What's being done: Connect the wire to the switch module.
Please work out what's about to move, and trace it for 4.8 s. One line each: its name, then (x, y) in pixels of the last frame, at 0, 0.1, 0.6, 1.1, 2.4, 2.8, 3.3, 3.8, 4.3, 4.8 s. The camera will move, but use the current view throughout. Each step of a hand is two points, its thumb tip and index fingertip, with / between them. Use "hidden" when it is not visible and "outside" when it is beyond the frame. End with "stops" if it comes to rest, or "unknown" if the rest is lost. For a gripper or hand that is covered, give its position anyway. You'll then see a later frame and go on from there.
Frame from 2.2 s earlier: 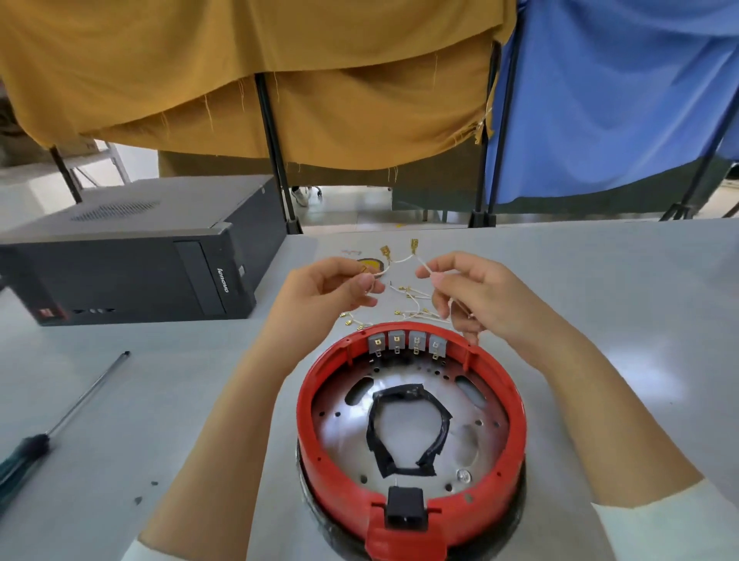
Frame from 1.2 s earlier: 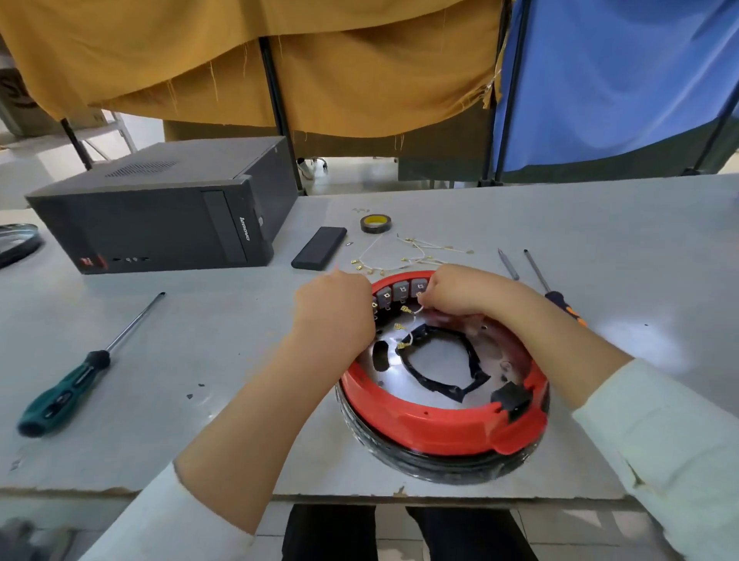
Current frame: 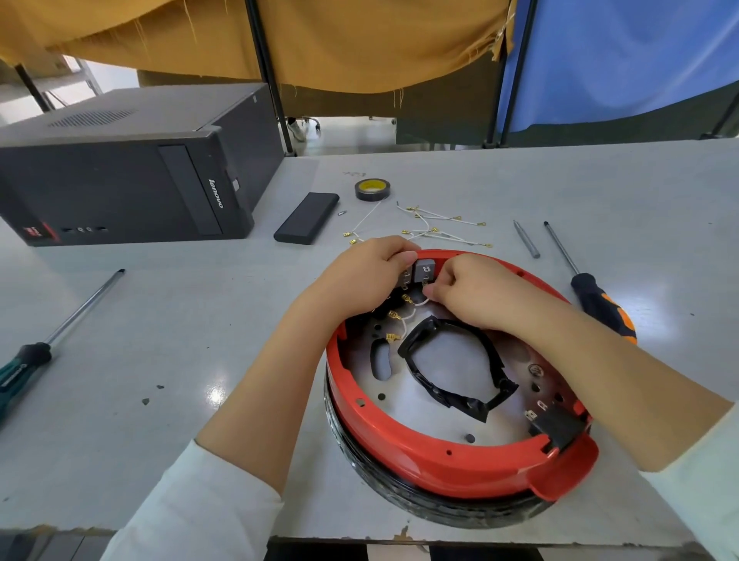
white wire with four brass clips: (416, 305) (416, 305) (410, 300) (400, 311) (403, 311) (404, 312) (400, 309) (402, 306) (393, 310) (389, 320)
left hand: (409, 249)/(421, 251) (410, 249)/(422, 252) (410, 249)/(424, 252) (409, 251)/(421, 253) (407, 249)/(420, 252) (407, 248)/(420, 251) (411, 248)/(409, 251) (411, 248)/(385, 274) (410, 247)/(389, 273) (414, 246)/(390, 271)
right hand: (420, 286)/(438, 302) (420, 284)/(438, 303) (421, 279)/(436, 301) (398, 287)/(412, 297) (411, 290)/(411, 300) (412, 294)/(412, 303) (405, 292)/(417, 304) (421, 294)/(410, 300) (397, 291)/(406, 298) (388, 305)/(406, 312)

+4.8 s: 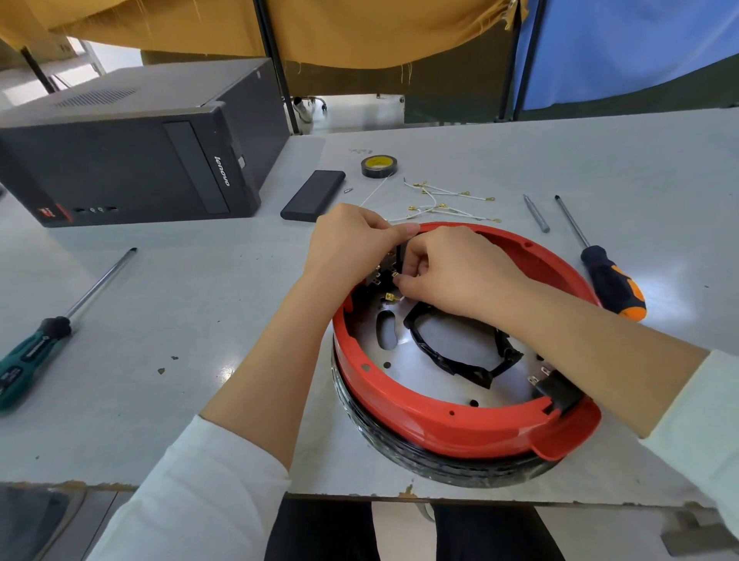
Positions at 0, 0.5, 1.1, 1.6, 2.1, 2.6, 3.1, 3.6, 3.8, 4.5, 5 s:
round red cooker base: (464, 352) (464, 352) (464, 352) (464, 352) (449, 340) (452, 322) (452, 336) (445, 339) (448, 329) stops
white wire with four brass clips: (395, 294) (392, 291) (397, 285) (394, 284) (434, 256) stops
short white wire with brass terminals: (477, 216) (477, 216) (477, 216) (477, 216) (460, 212) (448, 209) (443, 177) (377, 272) (377, 268) stops
left hand: (419, 219)/(396, 245) (417, 220)/(394, 245) (396, 227)/(389, 249) (395, 227)/(389, 252) (402, 219)/(393, 238) (394, 217)/(399, 232) (394, 226)/(395, 241) (396, 214)/(381, 239) (395, 215)/(357, 242) (395, 214)/(350, 243) (396, 215)/(343, 243)
right hand: (394, 279)/(411, 284) (395, 274)/(403, 286) (408, 274)/(399, 284) (406, 268)/(396, 279) (451, 193)/(447, 204) (451, 213)/(437, 211) (407, 194)/(407, 197) (372, 270)/(384, 273) (373, 270)/(386, 271) (374, 266)/(385, 273) (381, 263)/(384, 273)

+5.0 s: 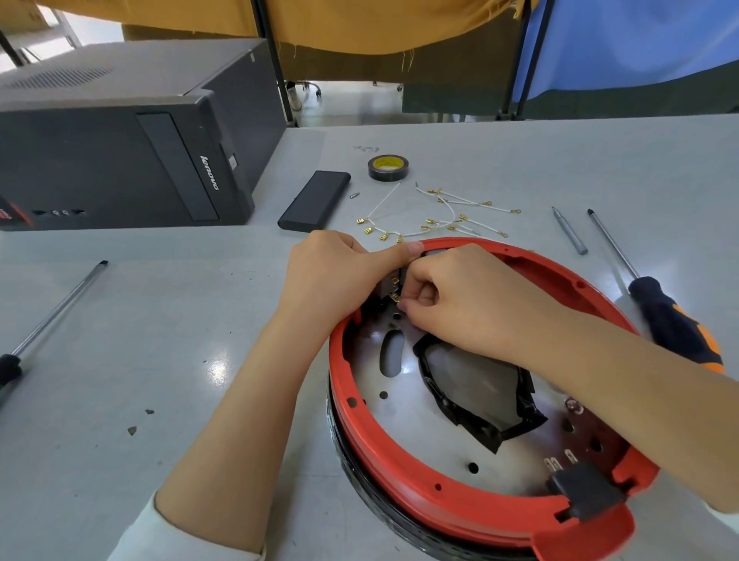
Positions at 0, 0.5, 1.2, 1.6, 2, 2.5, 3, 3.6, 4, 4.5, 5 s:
white wire with four brass clips: (374, 227) (374, 227) (374, 227) (410, 212) (388, 199) (387, 216) (360, 219) (334, 233) (358, 239) (356, 233) (337, 258)
curved white wire with three terminals: (447, 205) (447, 205) (447, 205) (447, 196) (443, 190) (460, 172) (467, 167) (384, 215) (398, 210) stops
white wire with two brass clips: (457, 228) (457, 228) (457, 228) (457, 228) (457, 228) (457, 228) (457, 228) (457, 228) (473, 228) (490, 223) (496, 182)
short white wire with brass terminals: (397, 300) (399, 295) (490, 255) (528, 238) stops
left hand: (423, 240)/(358, 272) (421, 238)/(373, 268) (406, 236)/(394, 261) (406, 234)/(395, 260) (385, 207)/(389, 219) (371, 207)/(361, 188) (347, 204)/(339, 177) (331, 231)/(314, 227) (359, 231)/(336, 221) (350, 249)/(333, 224) (328, 225)/(338, 229)
right hand: (404, 298)/(408, 311) (396, 295)/(409, 305) (450, 237)/(428, 231) (467, 210)/(446, 216) (454, 206)/(437, 212) (461, 214)/(438, 221) (468, 170)/(473, 136) (496, 215)/(483, 205) (475, 238)/(475, 226) (496, 232)/(488, 238) (486, 191)/(484, 188)

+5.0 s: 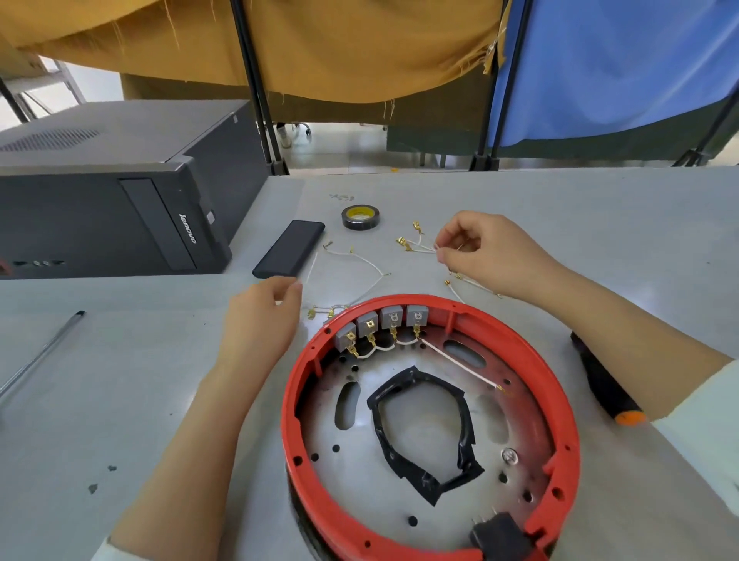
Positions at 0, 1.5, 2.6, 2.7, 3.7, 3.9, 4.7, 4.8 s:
round red cooker base: (430, 434) (447, 457) (454, 447) stops
white wire with two brass clips: (436, 250) (415, 383) (418, 375) (419, 373) (419, 368) (393, 371) stops
left hand: (295, 280)/(306, 282) (382, 336)/(404, 302) (380, 336)/(404, 309) (381, 337)/(404, 310) (372, 317)/(392, 308) (369, 309)/(384, 322) stops
right hand: (436, 250)/(434, 248) (439, 366)/(417, 383) (431, 362)/(417, 373) (426, 361)/(417, 375) (382, 360)/(404, 362) (389, 359)/(410, 373) (397, 358)/(410, 375) (396, 357)/(409, 375)

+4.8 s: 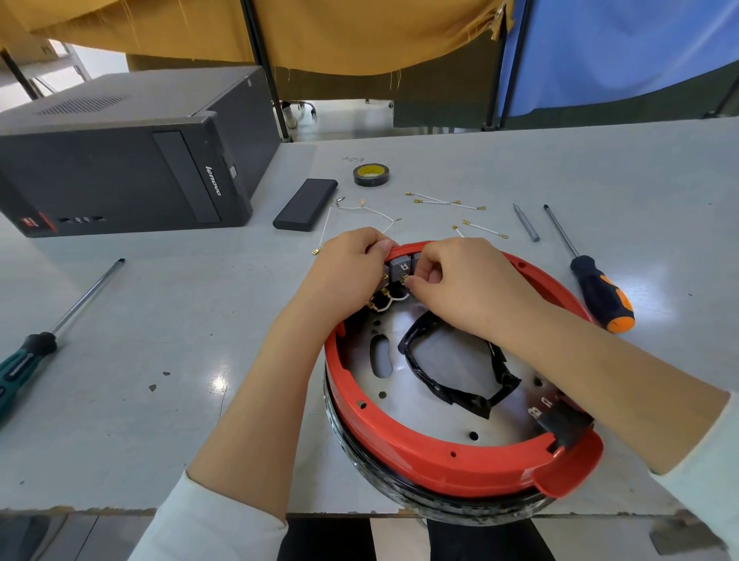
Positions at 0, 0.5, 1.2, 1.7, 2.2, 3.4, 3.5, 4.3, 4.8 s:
white wire with four brass clips: (319, 249) (319, 249) (319, 249) (343, 248) (350, 234) (348, 240) (350, 241) (350, 240) (331, 236)
curved white wire with three terminals: (375, 211) (375, 211) (375, 211) (375, 211) (392, 176) (395, 200) (395, 208) stops
white wire with two brass clips: (406, 283) (406, 280) (441, 299) stops
short white wire with brass terminals: (450, 205) (450, 205) (450, 205) (450, 205) (450, 205) (450, 205) (450, 205) (446, 211) (471, 196)
short white wire with brass terminals: (433, 198) (433, 198) (433, 198) (433, 198) (433, 198) (433, 198) (433, 198) (428, 207) (410, 156)
left hand: (383, 236)/(395, 251) (382, 235)/(394, 252) (358, 223)/(372, 219) (362, 246)/(352, 245) (369, 238)/(371, 235) (352, 245)/(356, 243) (351, 245)/(355, 245) (349, 244)/(357, 242) (375, 168)/(369, 151)
right hand: (409, 277)/(421, 288) (417, 274)/(420, 285) (457, 198)/(456, 211) (462, 240)/(456, 243) (478, 228)/(470, 226) (451, 212)/(441, 201) (449, 208)/(438, 196) (462, 216)/(459, 218) (446, 186)/(445, 190)

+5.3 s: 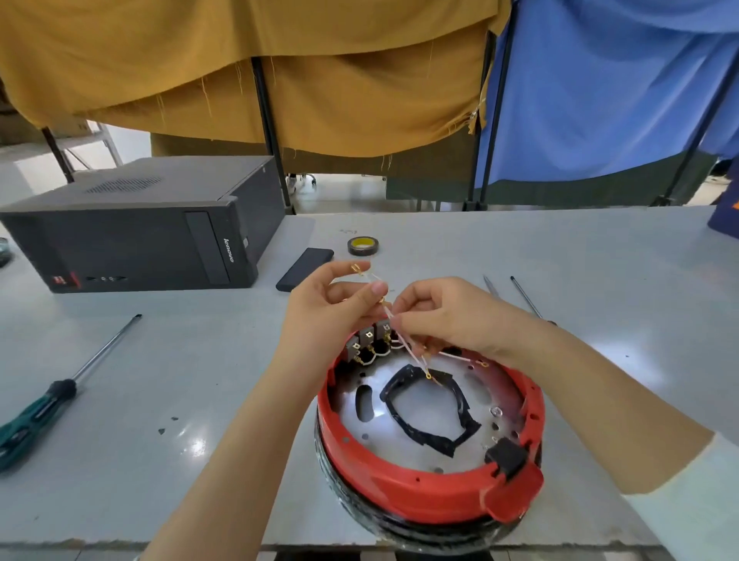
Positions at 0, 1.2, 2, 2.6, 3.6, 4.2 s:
short white wire with brass terminals: (406, 340) (422, 317) (371, 346) (370, 345) (364, 343) (382, 359)
short white wire with brass terminals: (371, 283) (347, 295) (327, 309) (329, 308) (332, 308) (348, 283)
left hand: (386, 286)/(373, 264) (381, 293)/(363, 316) (354, 308)/(354, 332) (354, 307)/(354, 331) (355, 307)/(353, 334) (340, 288)/(360, 270)
right hand: (386, 324)/(392, 324) (380, 306)/(383, 309) (382, 339)/(377, 345) (378, 341)/(377, 351) (373, 338)/(377, 348) (360, 291)/(358, 291)

